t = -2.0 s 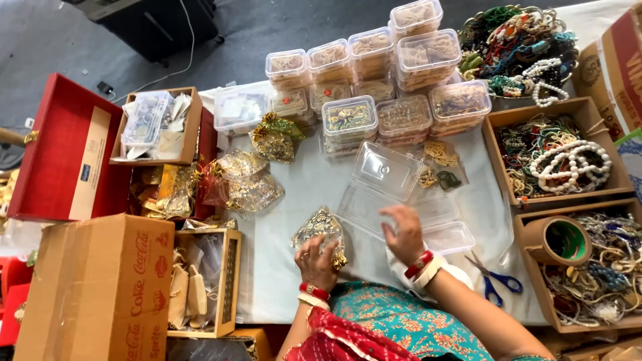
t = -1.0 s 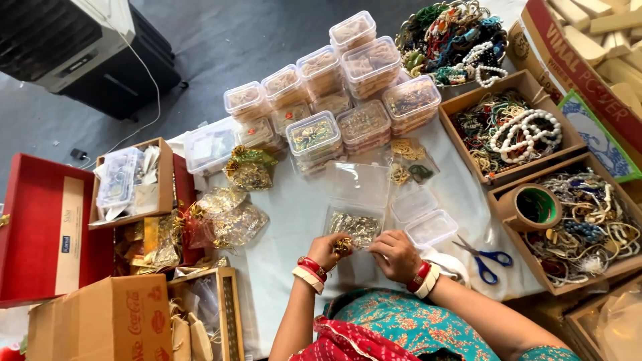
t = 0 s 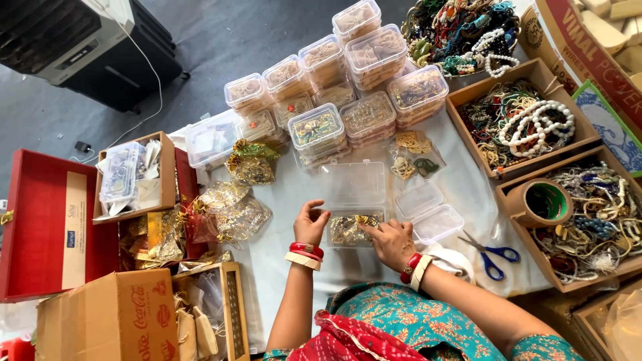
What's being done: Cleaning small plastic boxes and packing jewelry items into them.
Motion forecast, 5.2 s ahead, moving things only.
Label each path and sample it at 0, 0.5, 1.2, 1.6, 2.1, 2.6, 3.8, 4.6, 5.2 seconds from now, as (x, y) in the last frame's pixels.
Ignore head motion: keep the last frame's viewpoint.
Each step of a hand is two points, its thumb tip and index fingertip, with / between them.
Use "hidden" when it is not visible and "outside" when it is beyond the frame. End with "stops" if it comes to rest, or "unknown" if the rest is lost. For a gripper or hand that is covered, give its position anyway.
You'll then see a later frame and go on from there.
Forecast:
left hand: (328, 211)/(323, 204) (333, 236)/(338, 211) (328, 236)/(330, 223) (335, 239)/(341, 230) (343, 233)/(344, 223) (354, 237)/(347, 215) (331, 226)/(306, 209) (365, 261)/(365, 243) (350, 270)/(340, 249)
right hand: (374, 239)/(360, 227) (377, 237)/(366, 229) (379, 238)/(368, 231) (373, 239)/(363, 222) (367, 235)/(358, 227) (362, 230)/(359, 214) (370, 249)/(370, 217) (380, 225)/(372, 205) (380, 248)/(371, 230)

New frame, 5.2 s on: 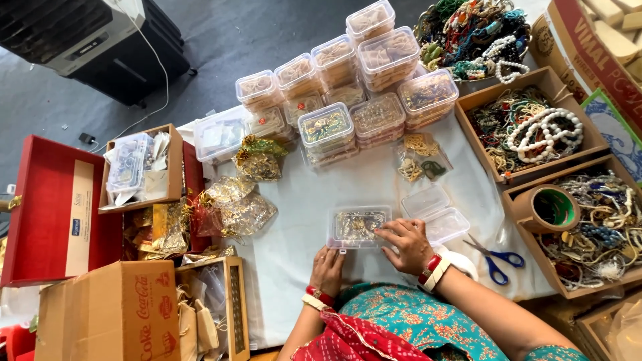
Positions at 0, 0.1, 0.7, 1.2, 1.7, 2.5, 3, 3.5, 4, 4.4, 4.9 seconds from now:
gold-patterned jewelry pouch: (359, 228) (359, 228) (359, 228) (359, 228) (359, 228) (337, 204) (335, 207) (328, 207) (328, 207) hidden hidden
clear hinged plastic box: (361, 228) (361, 227) (360, 228) (360, 225) (361, 225) (332, 204) (331, 205) (326, 202) (326, 202) (326, 202) (319, 233)
stack of small filled jewelry boxes: (326, 128) (326, 128) (326, 128) (326, 128) (326, 128) (326, 128) (326, 128) (326, 128) (324, 129) (306, 177) (314, 214)
left hand: (354, 270)/(344, 249) (338, 262)/(341, 251) (341, 250)/(338, 245) (343, 250)/(338, 247) (347, 249)/(343, 246) (323, 230)/(304, 219) (315, 219)/(317, 221) (300, 183)/(289, 179) (303, 140)/(306, 137) (284, 192)/(284, 184) (283, 223)/(283, 217)
right hand: (385, 250)/(377, 231) (385, 249)/(378, 233) (378, 257)/(376, 234) (378, 251)/(381, 223) (378, 251)/(380, 230) (367, 222)/(367, 198) (364, 210)/(361, 192) (353, 167)/(358, 144) (350, 164)/(352, 140) (345, 211)/(333, 186) (345, 230)/(352, 212)

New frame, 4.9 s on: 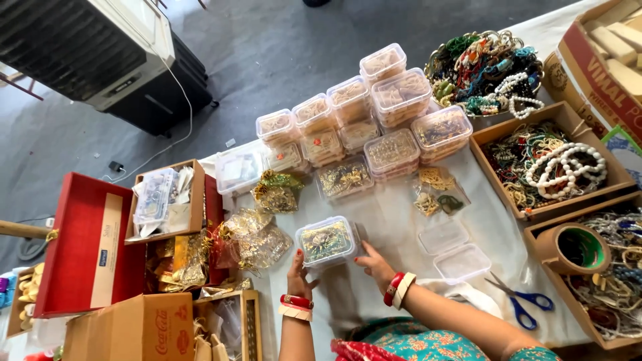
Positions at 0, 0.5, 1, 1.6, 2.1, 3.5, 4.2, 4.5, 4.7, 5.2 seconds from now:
clear hinged plastic box: (332, 262) (337, 195) (342, 163) (332, 200) stops
stack of small filled jewelry boxes: (327, 243) (329, 174) (336, 140) (324, 181) stops
left hand: (297, 252)/(297, 245) (301, 191)/(305, 187) (304, 163)/(309, 164) (278, 227)/(275, 227) (265, 276)/(265, 279) outside outside outside outside outside
right hand: (358, 259)/(365, 240) (361, 196)/(362, 179) (366, 183)/(366, 162) (407, 275)/(397, 272) (404, 279)/(398, 276) (418, 255)/(418, 258) (419, 254)/(420, 257) (421, 253)/(422, 257) (420, 255)/(419, 258) (412, 255)/(412, 257)

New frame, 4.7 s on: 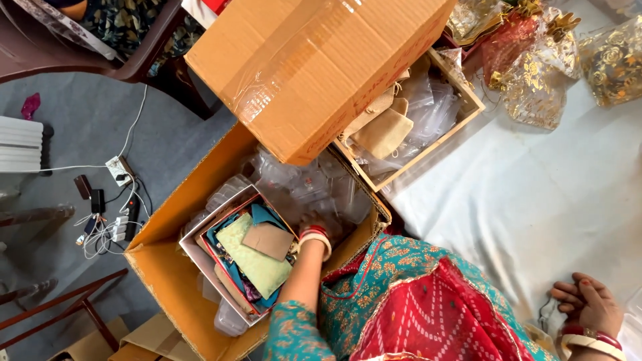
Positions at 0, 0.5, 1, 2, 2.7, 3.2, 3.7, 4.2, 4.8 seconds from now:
left hand: (320, 192)/(305, 195) (329, 181)/(329, 181) (308, 202)/(279, 199) (345, 201)/(332, 209) (329, 192)/(315, 199) (360, 214)/(340, 201) (450, 215)/(451, 192) (522, 228)/(517, 213) outside
right hand: (586, 281)/(577, 277) (585, 273)/(576, 271) (598, 284)/(587, 283) (602, 277)/(594, 276) (595, 280)/(583, 278) (491, 264)/(490, 253) outside outside outside

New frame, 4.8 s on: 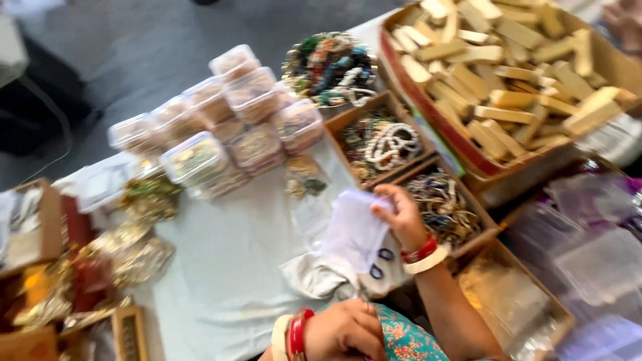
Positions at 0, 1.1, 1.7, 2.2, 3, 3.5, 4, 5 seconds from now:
empty bluish clear plastic box: (356, 229) (225, 233) (227, 268) (223, 275) (233, 260) (240, 254) (231, 243) (244, 248)
white wiping cloth: (319, 277) (307, 284) (236, 274) (206, 250) (222, 228) (278, 296) (268, 289) (184, 265)
left hand: outside/(370, 360) (257, 243)/(237, 217) (227, 293)/(217, 271) (246, 290)/(204, 264) (223, 274)/(208, 260) (243, 254)/(238, 260) (254, 268)/(245, 259) (218, 256)/(222, 253)
right hand: (376, 207)/(377, 192) (313, 313)/(301, 284) (269, 275)/(257, 270) (222, 266)/(205, 246) (241, 244)/(228, 228) (304, 286)/(299, 283) (269, 289)/(263, 257) (222, 272)/(213, 260)

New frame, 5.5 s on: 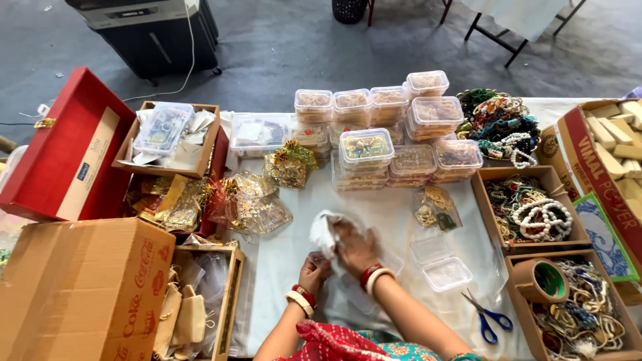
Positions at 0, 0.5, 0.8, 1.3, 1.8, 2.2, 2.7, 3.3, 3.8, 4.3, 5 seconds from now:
empty bluish clear plastic box: (366, 276) (358, 256) (343, 254) (355, 251) (349, 248) (355, 253) (345, 251) (350, 251) (359, 250) (347, 271) (349, 273)
white wiping cloth: (326, 232) (321, 265) (360, 266) (346, 278) (358, 258) (352, 268) (377, 271) (424, 265) (319, 268) (336, 238) (346, 258)
left hand: (323, 261)/(323, 254) (319, 254)/(321, 245) (327, 256)/(326, 246) (331, 258)/(330, 252) (329, 257)/(325, 254) (331, 256)/(323, 254) (338, 264)/(320, 255) (362, 286)/(360, 287) (347, 286)/(355, 265) (325, 270)/(338, 264) (323, 268)/(336, 265)
right hand: (337, 249)/(335, 226) (346, 274)/(335, 267) (372, 272)/(372, 258) (351, 291)/(344, 287) (367, 264)/(363, 250) (351, 293)/(353, 285) (400, 279)/(385, 271) (436, 266)/(430, 253) (327, 277)/(323, 265) (341, 228)/(344, 227) (350, 263)/(355, 241)

